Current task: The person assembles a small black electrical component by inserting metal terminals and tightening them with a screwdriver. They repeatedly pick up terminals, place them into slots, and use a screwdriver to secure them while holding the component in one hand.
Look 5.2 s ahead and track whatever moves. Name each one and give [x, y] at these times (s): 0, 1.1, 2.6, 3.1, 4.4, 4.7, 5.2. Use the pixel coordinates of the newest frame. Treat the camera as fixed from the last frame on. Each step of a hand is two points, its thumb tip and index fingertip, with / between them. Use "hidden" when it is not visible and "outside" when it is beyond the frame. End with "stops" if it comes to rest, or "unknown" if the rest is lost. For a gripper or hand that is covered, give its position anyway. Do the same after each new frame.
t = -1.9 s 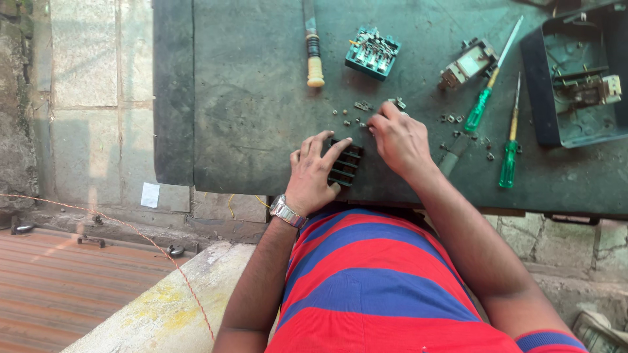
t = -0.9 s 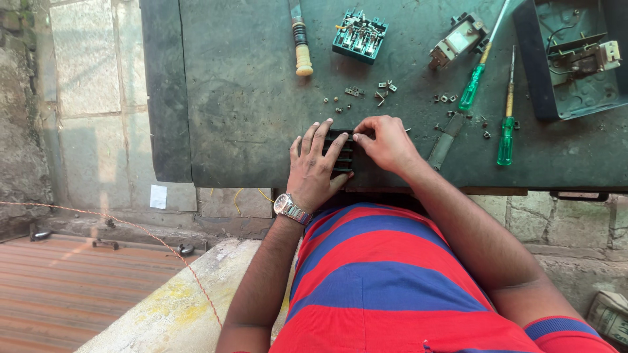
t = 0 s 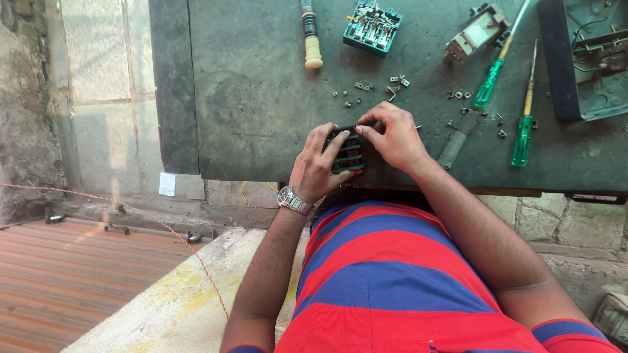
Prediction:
black ribbed terminal block: [346, 151] [300, 151] [251, 176] [237, 172] [243, 181] [245, 185] [269, 197]
small metal terminal: [355, 128] [348, 131] [334, 134] hidden hidden [302, 156] [304, 173]
left hand: [353, 172]/[346, 132] [322, 169]/[296, 132] [268, 204]/[245, 153] [260, 196]/[228, 151] [270, 208]/[238, 157] [268, 211]/[240, 162] [281, 223]/[266, 176]
right hand: [359, 131]/[361, 123] [357, 128]/[352, 123] [340, 132]/[339, 125] [330, 119]/[331, 113] [323, 125]/[325, 113] [313, 152]/[310, 144] [312, 177]/[315, 169]

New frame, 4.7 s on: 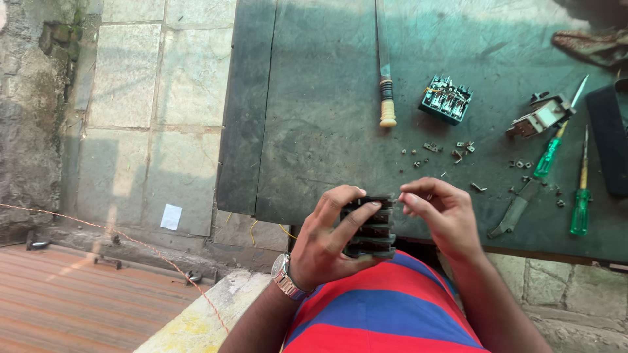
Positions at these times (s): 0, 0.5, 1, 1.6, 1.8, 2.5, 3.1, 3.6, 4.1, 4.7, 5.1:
black ribbed terminal block: [370, 227] [395, 241] [399, 249] [402, 256] [404, 258] [416, 244] [426, 219] [450, 218] [468, 217] stops
shorter green-handled screwdriver: [583, 189] [583, 189] [583, 189] [583, 189] [583, 189] [583, 189] [582, 175] [567, 172] [627, 216] [542, 269] [537, 268]
small metal terminal: [397, 200] [419, 219] [420, 225] [425, 223] [427, 222] [434, 219] [441, 195] [472, 190] [488, 192] stops
left hand: [386, 256]/[376, 204] [397, 269]/[404, 221] [401, 277]/[405, 234] [401, 282]/[408, 239] [402, 284]/[410, 243] [419, 267]/[423, 222] [424, 249]/[417, 198] [405, 218]/[451, 193] [447, 237]/[470, 191] [454, 250]/[473, 195] [461, 262]/[465, 192]
right hand: [410, 198]/[404, 189] [426, 224]/[429, 216] [426, 232]/[432, 224] [427, 237]/[436, 229] [430, 240]/[438, 232] [442, 227]/[448, 222] [581, 183]/[590, 179] [568, 187]/[579, 179] outside [554, 285]/[562, 264] [550, 289]/[555, 263]

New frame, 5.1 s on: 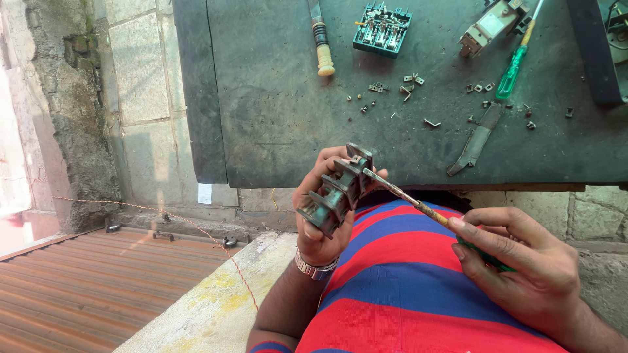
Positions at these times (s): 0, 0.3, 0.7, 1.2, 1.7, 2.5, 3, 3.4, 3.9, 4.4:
black ribbed terminal block: [337, 191] [338, 188] [344, 186] [358, 179] [351, 171] [358, 171] [353, 175] [352, 161] [361, 153] [347, 156]
shorter green-handled screwdriver: [451, 227] [473, 226] [474, 229] [464, 218] [465, 209] [463, 224] [456, 227] [454, 204] stops
small metal terminal: [356, 160] [357, 159] [367, 156] [380, 147] [374, 139] [375, 146] [376, 150] [375, 138] [375, 134] [375, 131]
left hand: [309, 237]/[344, 159] [324, 238]/[341, 157] [342, 234]/[352, 154] [355, 216]/[359, 146] [354, 202]/[355, 140] [361, 211]/[365, 144] [360, 215]/[364, 150] [342, 193]/[364, 137] [357, 185]/[371, 137] [349, 180]/[358, 130]
right hand: [460, 248]/[457, 221] [482, 243]/[491, 223] [477, 249]/[486, 218] [470, 228]/[467, 206] [467, 220]/[476, 202] [464, 240]/[460, 213] [462, 238]/[448, 220] [463, 231]/[465, 206] [465, 225]/[472, 207] [459, 227]/[464, 205]

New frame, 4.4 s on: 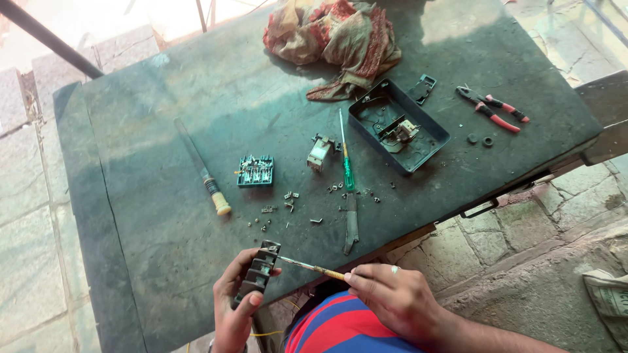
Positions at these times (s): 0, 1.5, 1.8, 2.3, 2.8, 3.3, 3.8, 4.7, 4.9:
black ribbed terminal block: [257, 275] [266, 274] [269, 274] [276, 274] [234, 312] [227, 318] [231, 314] [283, 299] [289, 296]
shorter green-handled screwdriver: [345, 278] [363, 282] [359, 279] [416, 180] [391, 183] [390, 189] stops
small metal terminal: [272, 248] hidden [280, 250] [286, 246] [240, 276] [230, 286] [233, 283] hidden hidden
small metal terminal: [287, 206] [287, 206] [287, 206] [287, 206] [287, 206] [287, 206] [289, 209] [333, 267] [331, 271]
left hand: [259, 293]/[263, 252] [268, 297]/[273, 252] [268, 297]/[275, 255] [232, 281]/[278, 249] [183, 340]/[231, 281] [185, 339]/[227, 289] [190, 331]/[232, 287] [304, 314]/[284, 294] [308, 312]/[289, 291]
right hand: [357, 296]/[351, 277] [366, 293]/[356, 271] [367, 295]/[354, 273] [412, 196]/[410, 187] [357, 209]/[354, 204] [294, 211]/[284, 206] [274, 220]/[272, 218] [314, 271]/[312, 273] [316, 275]/[315, 275]

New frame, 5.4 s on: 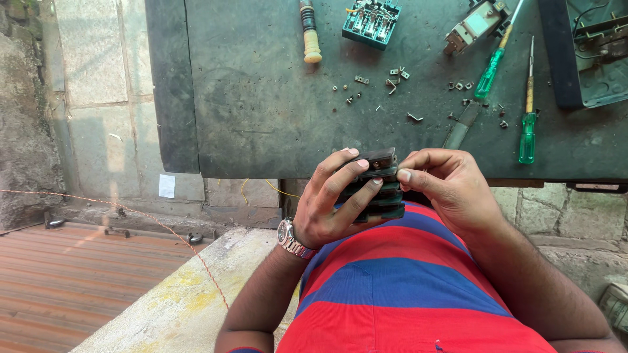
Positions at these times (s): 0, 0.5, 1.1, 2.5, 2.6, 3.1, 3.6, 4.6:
black ribbed terminal block: [376, 185] [381, 185] [388, 190] [373, 188] [345, 178] [259, 182] [258, 181] [305, 186]
small metal terminal: hidden hidden hidden hidden hidden [270, 152] [270, 150] [325, 158]
small metal terminal: [396, 172] [404, 168] [412, 171] [390, 172] [381, 171] [336, 164] [290, 157] [324, 162]
tiny dark screw: [335, 110] [335, 110] [335, 110] [335, 110] [335, 110] [335, 110] [347, 122] [377, 151]
left hand: [385, 211]/[379, 179] [398, 210]/[387, 182] [405, 213]/[394, 187] [392, 214]/[374, 179] [371, 204]/[344, 169] [218, 201]/[254, 159] [211, 184]/[257, 156] [252, 181]/[312, 157]
right hand: [406, 175]/[400, 175] [411, 173]/[402, 170] [415, 177]/[415, 177] [404, 168]/[403, 171] [423, 148]/[416, 149] [361, 119]/[361, 113] [328, 106]/[332, 103] [370, 154]/[365, 143]

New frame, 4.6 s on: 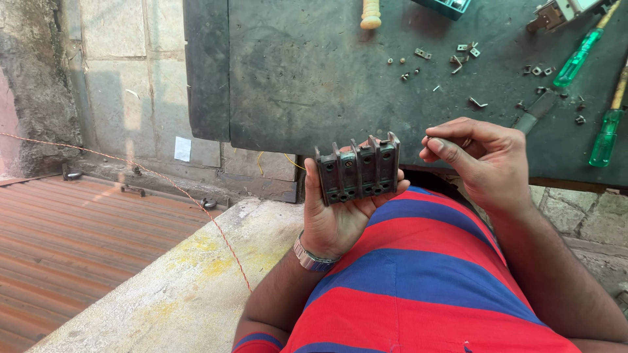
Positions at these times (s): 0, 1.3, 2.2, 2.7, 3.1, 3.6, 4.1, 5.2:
black ribbed terminal block: [358, 172] [380, 184] [385, 183] [383, 183] [382, 181] [385, 180] stops
tiny dark screw: [428, 140] [385, 153] [382, 154] [381, 154] [381, 153] [383, 149] [383, 151] [387, 147]
left hand: [300, 161]/[369, 141] [327, 167]/[395, 159] [331, 167]/[403, 160] [328, 169]/[399, 160] [329, 168]/[397, 158] [333, 166]/[398, 157] stops
right hand: [434, 143]/[430, 130] [409, 168]/[405, 150] [419, 167]/[409, 148] [416, 168]/[408, 149] [408, 169]/[407, 152] [410, 165]/[408, 148] [412, 168]/[411, 152] [410, 162]/[411, 151]

